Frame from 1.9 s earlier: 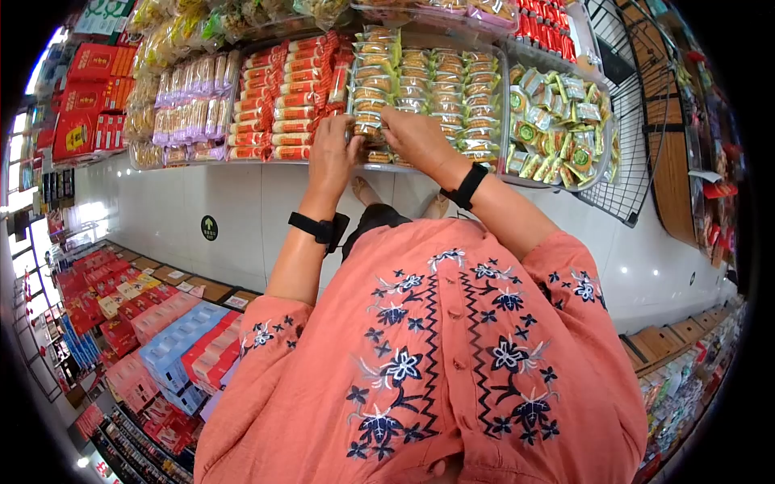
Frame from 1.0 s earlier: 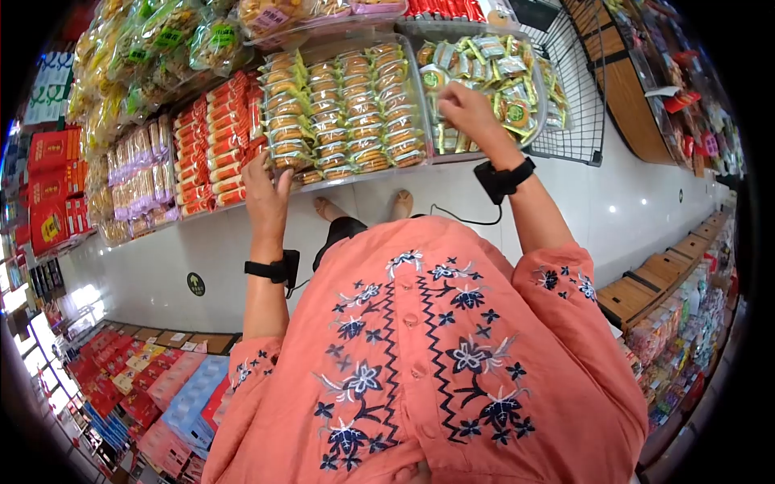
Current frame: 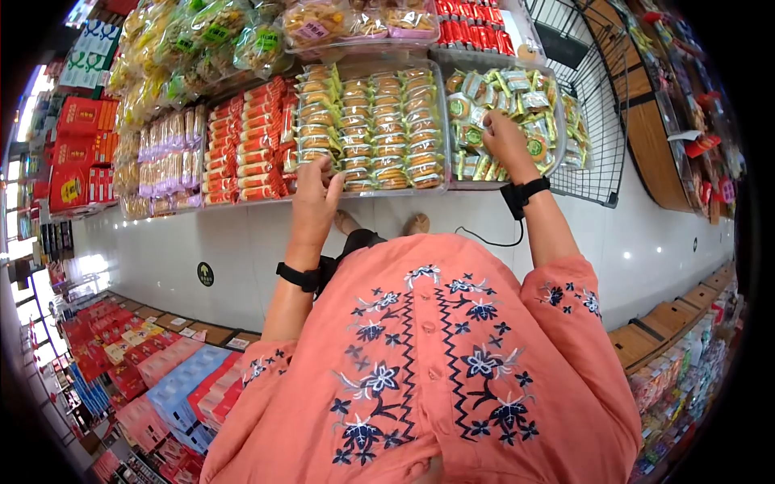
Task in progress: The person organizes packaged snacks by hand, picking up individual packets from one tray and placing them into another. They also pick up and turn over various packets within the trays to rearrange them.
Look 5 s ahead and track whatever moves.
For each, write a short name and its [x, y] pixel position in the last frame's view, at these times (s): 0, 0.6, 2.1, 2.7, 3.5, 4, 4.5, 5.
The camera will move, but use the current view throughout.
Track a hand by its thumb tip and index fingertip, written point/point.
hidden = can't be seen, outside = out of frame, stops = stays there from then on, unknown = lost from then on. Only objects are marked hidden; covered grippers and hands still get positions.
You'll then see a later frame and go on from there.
green-edged wrapped cake packet: [490, 125] [456, 121] [319, 171] [316, 170] [318, 176] stops
green-edged wrapped cake packet: hidden hidden hidden hidden hidden [534, 146] [535, 147] [516, 114]
left hand: [340, 176]/[329, 159] [365, 152]/[360, 140] [311, 189]/[295, 174] [313, 181]/[290, 162] [321, 187]/[294, 158] [313, 179]/[290, 159] [324, 180]/[305, 159] [347, 162]/[341, 141]
right hand: [487, 131]/[489, 123] [474, 107]/[474, 109] [327, 185]/[328, 165] [325, 179]/[328, 162] [436, 141]/[436, 136] [541, 145]/[554, 145] [537, 146]/[553, 138] [518, 127]/[526, 117]

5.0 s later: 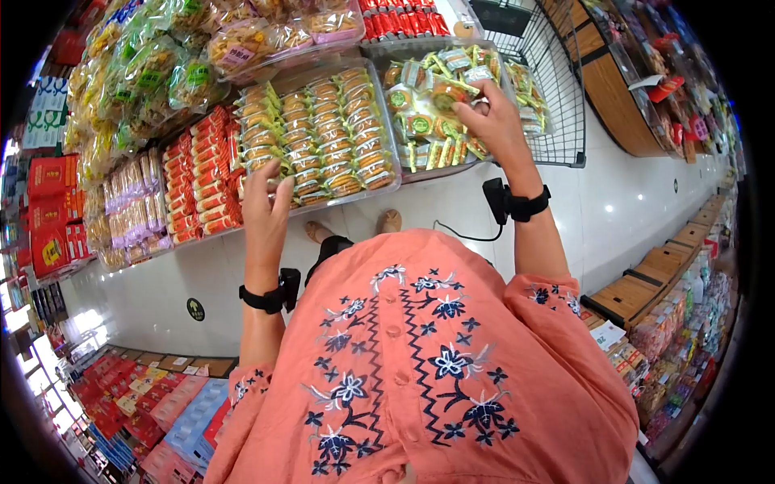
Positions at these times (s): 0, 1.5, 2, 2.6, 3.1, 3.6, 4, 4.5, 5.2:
green-edged wrapped cake packet: [453, 94] [314, 211] [274, 219] [264, 209] [270, 208] [277, 203] [273, 208] stops
left hand: [289, 180]/[279, 161] [297, 208]/[297, 194] [272, 233]/[260, 222] [264, 217]/[247, 208] [266, 216]/[247, 207] [273, 217]/[252, 198] [270, 210]/[243, 186] [268, 172]/[244, 150] [262, 133]/[245, 111]
right hand: [456, 108]/[465, 96] [302, 204]/[310, 197] [281, 224]/[275, 208] [276, 217]/[274, 204] [288, 211]/[287, 203] [292, 206]/[283, 187] [292, 187]/[280, 168] [293, 164]/[288, 136] [279, 158]/[281, 138]

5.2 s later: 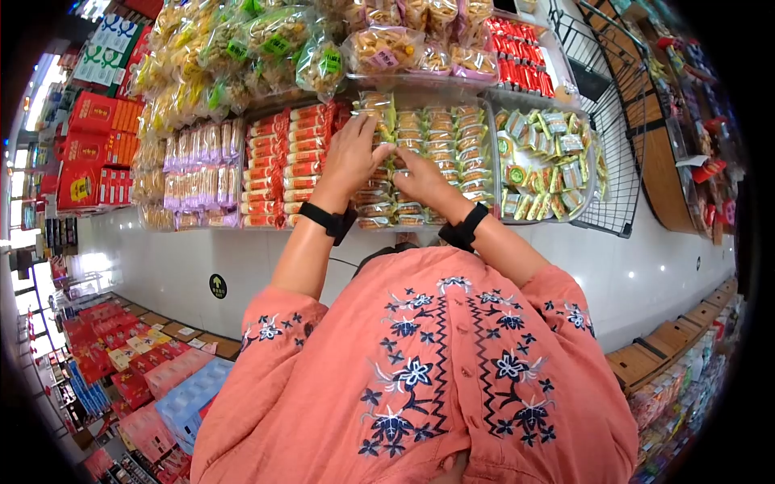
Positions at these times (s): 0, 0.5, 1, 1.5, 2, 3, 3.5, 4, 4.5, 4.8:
green-edged wrapped cake packet: hidden hidden hidden hidden hidden [567, 124] [574, 126] [558, 117] [563, 125] [524, 133]
left hand: [389, 145]/[373, 116] [368, 157]/[355, 133] [371, 163]/[356, 138] [372, 157]/[358, 130] [375, 147]/[361, 121] [451, 144]/[434, 124] [500, 160]/[486, 143] [491, 178]/[473, 161] [498, 141]/[484, 128] [503, 123]/[496, 115]
right hand: [395, 174]/[396, 153] [390, 169]/[393, 157] [400, 151]/[401, 133] [400, 141]/[403, 124] [385, 132]/[390, 113] [541, 163]/[536, 159] [575, 136]/[577, 121] [558, 126]/[554, 114] [569, 117]/[550, 117] [531, 115]/[505, 127]

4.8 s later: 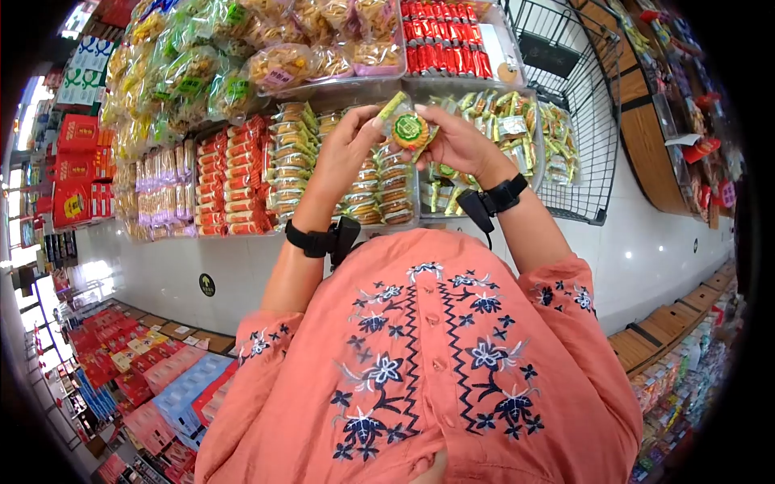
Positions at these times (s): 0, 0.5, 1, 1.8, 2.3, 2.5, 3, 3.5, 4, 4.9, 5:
green-edged wrapped cake packet: [408, 128] [363, 144] [348, 129] [333, 107] [326, 107] [327, 105] [340, 108] [327, 107] stops
green-edged wrapped cake packet: hidden hidden hidden hidden hidden hidden hidden [447, 112] [446, 109] [361, 137] [357, 137]
left hand: [379, 123]/[382, 113] [338, 127]/[344, 131] [335, 140]/[328, 125] [317, 112]/[316, 96] [336, 139]/[325, 112] [339, 134]/[329, 108] [345, 132]/[333, 108] [346, 153]/[340, 139] [354, 159]/[348, 146] [352, 141]/[359, 147] [346, 140]/[356, 146]
right hand: [421, 106]/[394, 124] [365, 128]/[362, 140] [361, 133]/[364, 123] [340, 109]/[344, 104] [341, 107]/[343, 104] [343, 104]/[346, 102] [355, 114]/[355, 110] [457, 114]/[458, 112] [458, 104]/[464, 107] [379, 134]/[379, 133] [374, 133]/[373, 132]

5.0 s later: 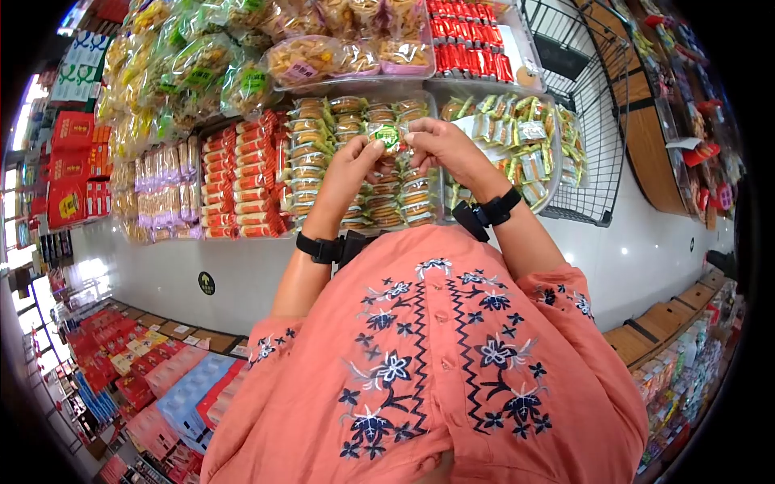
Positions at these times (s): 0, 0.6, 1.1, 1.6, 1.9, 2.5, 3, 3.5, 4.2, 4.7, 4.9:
green-edged wrapped cake packet: [387, 139] [374, 129] [358, 114] [355, 109] [354, 109] [354, 109] [350, 111] stops
green-edged wrapped cake packet: hidden hidden hidden hidden hidden hidden hidden [483, 129] [483, 128] [442, 138] [424, 138]
left hand: [378, 142]/[386, 149] [363, 139]/[367, 140] [345, 125]/[343, 105] [340, 113]/[343, 105] [336, 114]/[339, 103] [337, 113]/[340, 101] [346, 123]/[341, 107] [386, 164]/[378, 155] [393, 167]/[386, 160] [445, 158]/[435, 133] [424, 148]/[419, 146]
right hand: [407, 136]/[403, 134] [387, 133]/[387, 133] [374, 131]/[373, 126] [375, 138]/[373, 133] [359, 127]/[359, 118] [367, 131]/[366, 119] [455, 131]/[451, 129] [487, 138]/[496, 136] [491, 140]/[497, 134] [466, 123]/[463, 134] [445, 113]/[444, 125]

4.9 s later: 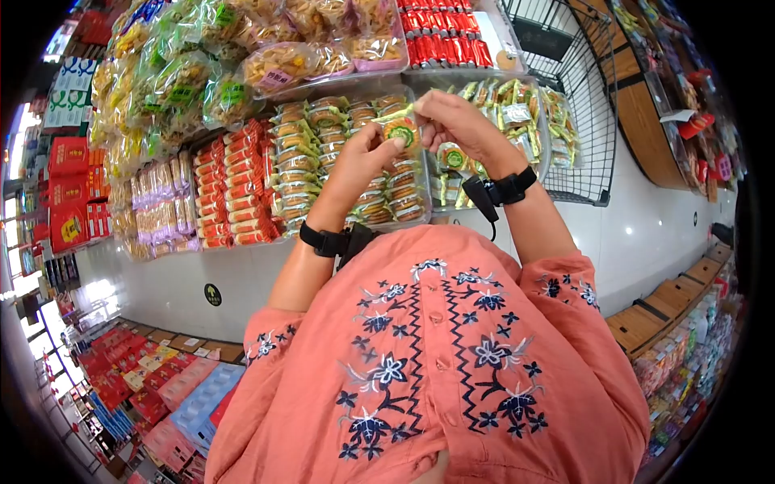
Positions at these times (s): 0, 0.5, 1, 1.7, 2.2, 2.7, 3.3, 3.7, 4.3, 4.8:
green-edged wrapped cake packet: [401, 131] [374, 129] [347, 131] [324, 126] stops
green-edged wrapped cake packet: [436, 130] [436, 130] [436, 130] [436, 130] [436, 130] [436, 130] [437, 131] [446, 107] [385, 108] [336, 138]
left hand: [401, 141]/[397, 140] [361, 131]/[368, 129] [344, 144]/[351, 143] [329, 132]/[338, 131] [328, 125]/[341, 129] [335, 132]/[338, 135] [350, 149]/[348, 148] [352, 150]/[351, 147] [345, 145]/[353, 139] [334, 159]/[340, 152]
right hand: [418, 103]/[419, 116] [388, 124]/[387, 128] [355, 136]/[358, 128] [333, 129]/[330, 116] [340, 129]/[334, 114] [442, 113]/[450, 115] [434, 129]/[445, 106] [451, 103]/[463, 98] [403, 103]/[399, 103] [344, 143]/[345, 127]

